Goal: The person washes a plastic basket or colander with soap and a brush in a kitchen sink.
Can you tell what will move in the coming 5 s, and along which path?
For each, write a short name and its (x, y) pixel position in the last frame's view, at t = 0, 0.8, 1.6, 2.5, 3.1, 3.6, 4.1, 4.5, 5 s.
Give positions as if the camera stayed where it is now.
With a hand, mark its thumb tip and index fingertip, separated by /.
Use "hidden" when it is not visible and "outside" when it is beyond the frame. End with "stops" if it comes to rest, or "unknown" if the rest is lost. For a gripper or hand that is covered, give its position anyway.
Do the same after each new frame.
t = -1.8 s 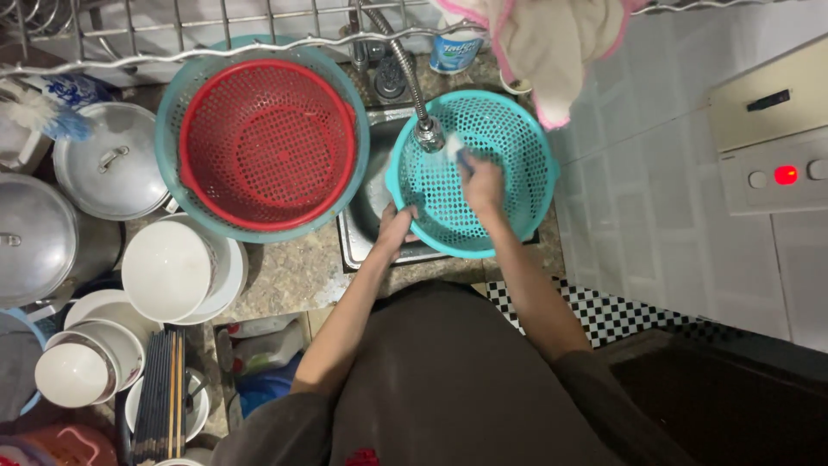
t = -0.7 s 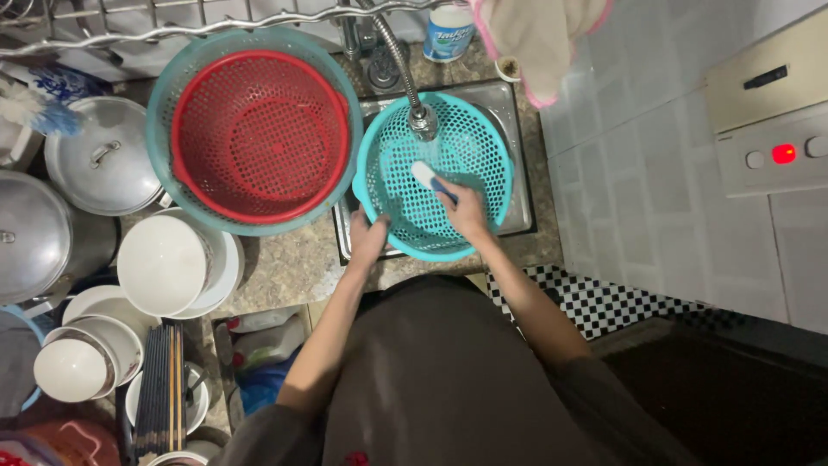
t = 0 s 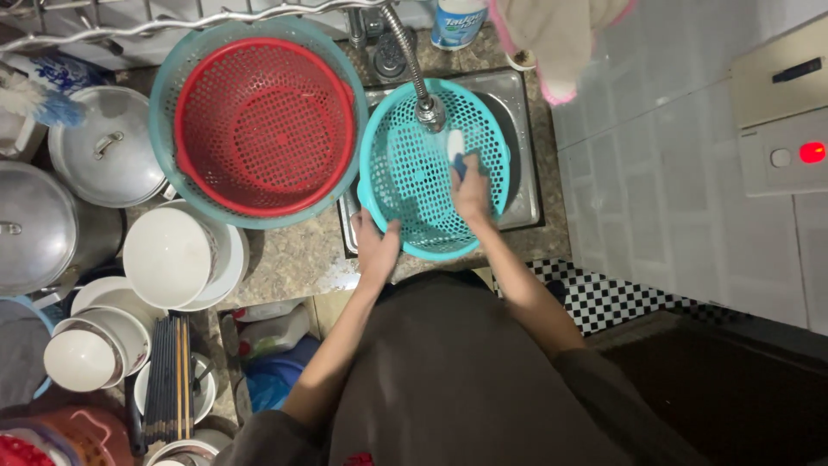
turquoise plastic colander: (433, 170) (449, 177) (452, 158) (431, 199) (433, 189) (451, 160) (469, 163) (446, 168) (454, 166)
white and blue scrub brush: (458, 155) (467, 173) (457, 157) (450, 168) (420, 203) (426, 194) (433, 179) (476, 149) (473, 161)
left hand: (394, 224)/(369, 197) (396, 219)/(391, 206) (412, 217)/(409, 204) (410, 266)/(392, 246) (406, 254)/(393, 233) (409, 227)/(406, 213) (420, 225)/(417, 210) (413, 235)/(401, 215) (429, 235)/(401, 211)
right hand: (452, 171)/(464, 164) (472, 190)/(474, 180) (454, 169)/(466, 154) (451, 180)/(455, 172) (430, 209)/(431, 200) (436, 201)/(437, 191) (442, 188)/(444, 177) (472, 166)/(480, 154) (467, 178)/(481, 168)

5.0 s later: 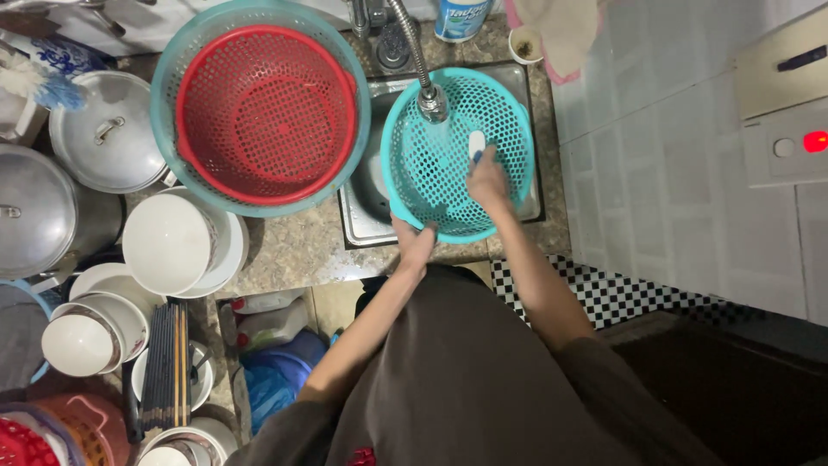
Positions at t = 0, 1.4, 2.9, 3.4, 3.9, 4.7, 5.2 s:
turquoise plastic colander: (458, 155) (484, 176) (479, 163) (523, 154) (465, 207) (233, 313) outside
white and blue scrub brush: (477, 151) (561, 106) (586, 99) (619, 90) (546, 154) (339, 237) (169, 350)
left hand: (431, 224)/(404, 200) (435, 234)/(448, 235) (437, 234)/(452, 231) (471, 210)/(492, 218) (418, 257)/(421, 252) (192, 455)/(208, 412) outside
right hand: (470, 169)/(485, 159) (546, 125)/(556, 127) (574, 113)/(590, 91) (614, 108)/(630, 92) (545, 168)/(556, 154) (329, 267)/(320, 231) (178, 375)/(160, 347)

